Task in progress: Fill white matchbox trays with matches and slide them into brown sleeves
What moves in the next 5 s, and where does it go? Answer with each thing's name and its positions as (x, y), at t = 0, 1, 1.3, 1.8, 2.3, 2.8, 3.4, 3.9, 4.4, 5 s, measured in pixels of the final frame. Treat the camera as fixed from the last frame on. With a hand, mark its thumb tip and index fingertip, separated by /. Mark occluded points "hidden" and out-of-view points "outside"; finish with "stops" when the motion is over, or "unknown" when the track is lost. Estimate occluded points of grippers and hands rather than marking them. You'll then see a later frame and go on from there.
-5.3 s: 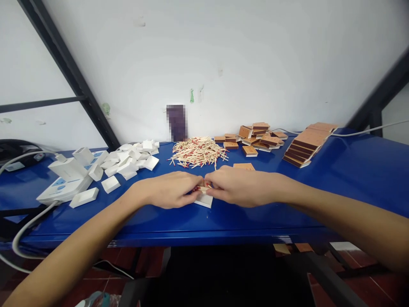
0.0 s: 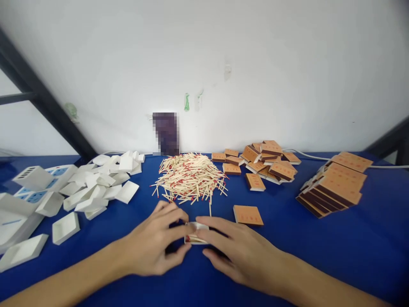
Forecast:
white matchbox tray: (196, 233) (200, 231) (203, 236) (201, 239) (206, 251) stops
small bunch of red-tipped matches: (196, 239) (196, 282) (203, 293) outside stops
left hand: (187, 242)/(198, 234) (190, 241)/(194, 231) (191, 244)/(196, 234) (192, 251)/(194, 241) (187, 217)/(188, 214) (182, 211)/(185, 211) (185, 215)/(188, 214) (197, 218)/(205, 209) (193, 221)/(205, 215) (184, 222)/(195, 218)
right hand: (206, 251)/(194, 235) (208, 242)/(200, 244) (206, 240)/(202, 242) (216, 214)/(214, 213) (212, 211)/(206, 206) (212, 209)/(204, 199) (214, 218)/(209, 222) (213, 215)/(206, 216) (221, 213)/(209, 212) (212, 220)/(215, 222)

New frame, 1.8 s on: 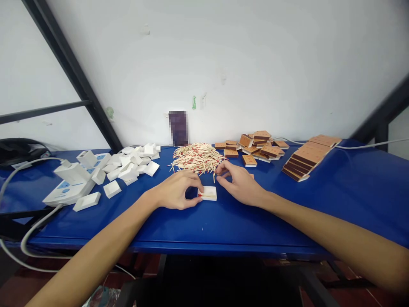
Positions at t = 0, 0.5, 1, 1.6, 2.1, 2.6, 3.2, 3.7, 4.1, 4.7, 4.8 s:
left hand: (202, 200)/(203, 196) (197, 179)/(198, 180) (194, 177)/(196, 179) (196, 180)/(198, 182) (205, 183)/(210, 180) (202, 183)/(210, 182) (195, 184)/(203, 185) (196, 181)/(203, 177) (197, 180)/(201, 180) stops
right hand: (218, 178)/(217, 177) (216, 179)/(212, 178) (216, 179)/(210, 174) (218, 184)/(214, 187) (217, 182)/(211, 183) (223, 181)/(214, 181) (216, 184)/(219, 187) (216, 180)/(213, 177) (218, 177)/(216, 179) (221, 177)/(212, 180) (221, 177)/(212, 178)

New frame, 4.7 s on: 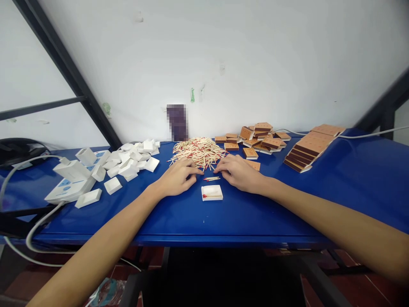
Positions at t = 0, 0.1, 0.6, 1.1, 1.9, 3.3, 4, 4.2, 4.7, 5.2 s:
left hand: (196, 176)/(204, 176) (195, 175)/(203, 177) (200, 174)/(204, 174) (197, 167)/(206, 159) (206, 172)/(206, 176) (198, 179)/(202, 181) (197, 175)/(205, 169) (197, 175)/(205, 170) (198, 175)/(205, 173) (196, 174)/(204, 173)
right hand: (221, 171)/(212, 174) (221, 170)/(211, 172) (214, 169)/(213, 173) (210, 173)/(211, 178) (208, 180)/(209, 179) (212, 179)/(211, 181) (218, 171)/(204, 170) (217, 171)/(207, 172) (216, 171)/(214, 174) (220, 170)/(214, 171)

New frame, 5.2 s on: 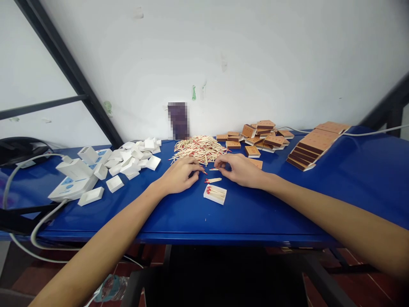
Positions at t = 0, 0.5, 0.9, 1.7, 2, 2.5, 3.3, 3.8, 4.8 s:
left hand: (198, 172)/(205, 172) (193, 173)/(202, 176) (191, 174)/(198, 180) (190, 174)/(198, 181) (191, 174)/(199, 180) (190, 169)/(198, 173) (185, 172)/(186, 173) (180, 178)/(181, 180) (202, 167)/(204, 170)
right hand: (222, 169)/(215, 169) (220, 168)/(215, 171) (223, 167)/(216, 170) (218, 169)/(214, 173) (217, 169)/(217, 172) (216, 164)/(217, 169) (224, 172)/(228, 175) (217, 171)/(219, 175) (215, 171)/(210, 172)

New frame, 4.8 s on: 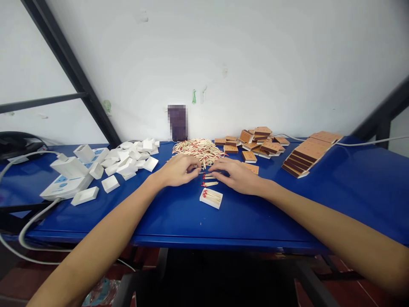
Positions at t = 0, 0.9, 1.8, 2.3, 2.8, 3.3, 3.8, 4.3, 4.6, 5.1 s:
small bunch of red-tipped matches: (210, 181) (210, 180) (211, 180) (213, 178) (214, 177) (211, 192) stops
left hand: (200, 170)/(201, 173) (204, 184)/(195, 184) (206, 183)/(206, 180) (206, 182)/(206, 180) (206, 179)/(208, 177) (203, 200)/(203, 190) (208, 206)/(209, 195) (210, 207)/(204, 192) stops
right hand: (212, 175)/(208, 175) (210, 184)/(205, 178) (212, 181)/(208, 183) (213, 180)/(209, 180) (214, 179)/(210, 179) (213, 192)/(212, 195) (213, 196)/(212, 199) (212, 193)/(212, 195) (211, 194)/(214, 196) (212, 194)/(213, 192)

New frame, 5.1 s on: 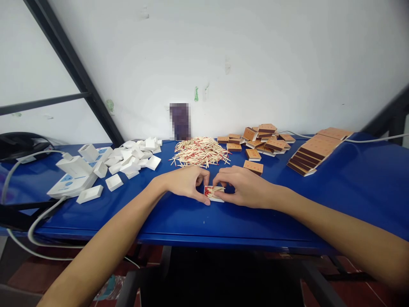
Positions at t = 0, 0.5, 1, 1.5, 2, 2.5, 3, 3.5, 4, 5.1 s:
left hand: (212, 207)/(204, 190) (214, 201)/(205, 192) (214, 200)/(204, 192) (206, 201)/(202, 193) (206, 199)/(201, 192) (208, 200)/(204, 193) (207, 194)/(206, 193) (208, 192)/(203, 193) (207, 202)/(201, 192) (206, 200)/(202, 192)
right hand: (215, 192)/(216, 191) (213, 192)/(213, 193) (215, 190)/(209, 194) (213, 193)/(215, 195) (217, 190)/(217, 193) (213, 192)/(211, 188) (214, 191)/(209, 189) (208, 199)/(207, 191) (211, 198)/(208, 191) (211, 195)/(210, 189)

